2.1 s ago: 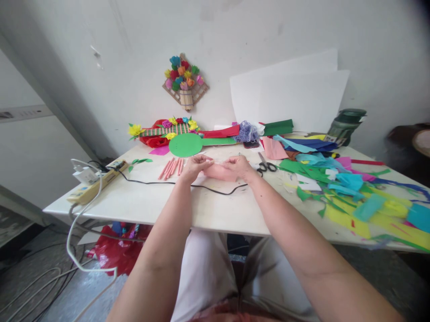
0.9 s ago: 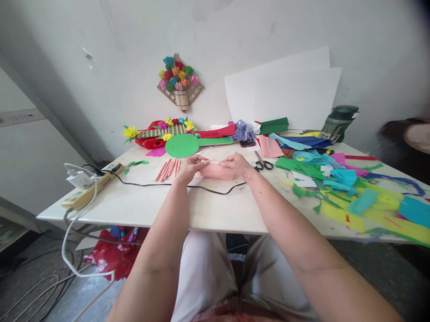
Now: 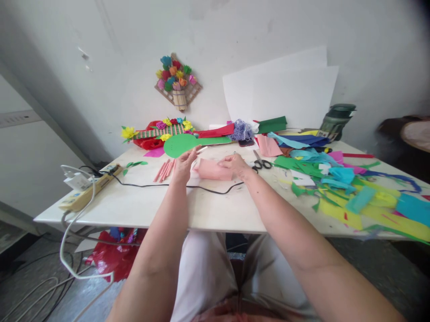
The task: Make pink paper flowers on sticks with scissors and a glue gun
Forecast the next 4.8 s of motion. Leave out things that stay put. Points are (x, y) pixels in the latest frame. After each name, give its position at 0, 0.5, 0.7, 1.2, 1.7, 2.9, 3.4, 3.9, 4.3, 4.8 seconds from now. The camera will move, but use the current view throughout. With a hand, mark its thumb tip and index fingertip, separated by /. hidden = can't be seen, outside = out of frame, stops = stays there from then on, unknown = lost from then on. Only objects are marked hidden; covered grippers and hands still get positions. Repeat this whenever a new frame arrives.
left hand: (196, 151)/(200, 155) (217, 170)/(216, 165) (217, 170)/(215, 165) (214, 168)/(212, 166) (210, 168)/(211, 170) (208, 165)/(206, 166) (205, 162)/(204, 163) stops
right hand: (218, 164)/(219, 167) (218, 165)/(219, 168) (218, 165)/(218, 167) (215, 166)/(215, 167) (214, 169)/(214, 170) (215, 169)/(216, 164) (216, 163)/(219, 163) (218, 160)/(221, 157) (219, 160)/(219, 152) (217, 160)/(217, 156)

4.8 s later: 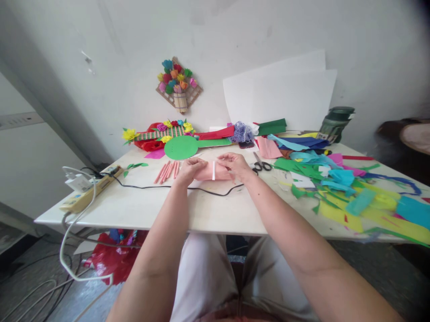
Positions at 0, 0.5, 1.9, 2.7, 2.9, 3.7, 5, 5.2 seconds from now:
short white stick: (214, 170) hidden (214, 163) (215, 159) (215, 159) (216, 158) (212, 155) (212, 155)
right hand: (218, 162)/(218, 158) (219, 162)/(217, 160) (219, 158)/(220, 157) (222, 154)/(223, 155) (222, 155)/(224, 155) (224, 154)/(226, 154) (250, 138)/(244, 147) unknown

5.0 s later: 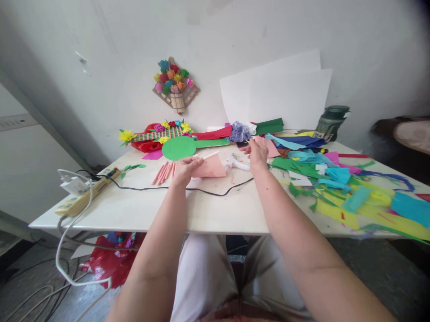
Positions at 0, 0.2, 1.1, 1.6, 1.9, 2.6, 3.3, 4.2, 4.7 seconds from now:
pink crepe paper sheet: (210, 167) (209, 168) (210, 170) (211, 173) (211, 168) (211, 165) (214, 173) (215, 178) (215, 169)
short white stick: (210, 156) (209, 155) (211, 158) (212, 162) (213, 158) (217, 154) (240, 147) (218, 163) (218, 158)
left hand: (202, 160)/(200, 161) (202, 160)/(200, 161) (203, 162)/(202, 162) (206, 165)/(205, 166) (200, 158)/(202, 164) (201, 159)/(202, 161) (205, 161)/(206, 163) (209, 164)/(208, 169) (201, 155)/(197, 148)

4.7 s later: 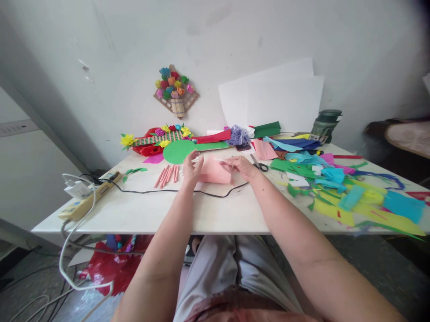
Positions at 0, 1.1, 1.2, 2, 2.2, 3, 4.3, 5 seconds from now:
pink crepe paper sheet: (216, 171) (216, 160) (215, 161) (215, 173) (215, 171) (214, 171) (202, 161) (202, 163)
short white stick: (219, 161) (219, 154) (218, 155) (213, 161) (215, 162) (212, 159) (192, 153) (193, 152)
left hand: (203, 158)/(198, 152) (205, 171)/(208, 156) (206, 171)/(207, 154) (206, 163)/(207, 155) (206, 162)/(210, 160) (206, 162)/(206, 164) (191, 155)/(193, 154) (191, 156)/(192, 154)
right hand: (224, 161)/(222, 164) (222, 157)/(216, 157) (220, 157)/(214, 157) (219, 163)/(218, 161) (220, 163)/(220, 162) (221, 161)/(220, 150) (213, 180)/(204, 177) (212, 181)/(205, 179)

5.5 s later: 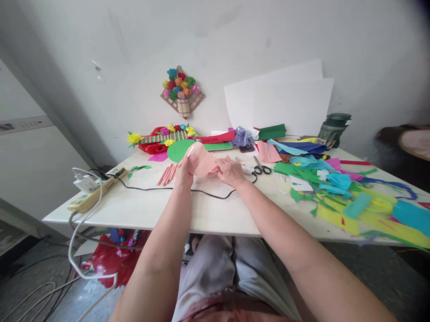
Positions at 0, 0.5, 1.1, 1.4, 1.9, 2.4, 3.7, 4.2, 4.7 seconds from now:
pink crepe paper sheet: (204, 161) (200, 158) (196, 160) (204, 162) (210, 170) (215, 174) (215, 176) stops
short white stick: (190, 152) (184, 152) (180, 152) (192, 151) (204, 155) (214, 163) stops
left hand: (188, 156)/(189, 155) (181, 157)/(182, 156) (178, 154)/(180, 156) (189, 154)/(190, 156) (198, 158)/(199, 159) (206, 164)/(206, 167) (208, 164)/(209, 168) (208, 163)/(209, 166) (212, 166)/(209, 170)
right hand: (219, 170)/(216, 166) (222, 163)/(219, 159) (214, 171)/(213, 171) (207, 181)/(206, 183) (214, 169)/(218, 174) (221, 161)/(222, 162) (219, 163)/(221, 165) (220, 160)/(222, 165) (217, 164)/(218, 166)

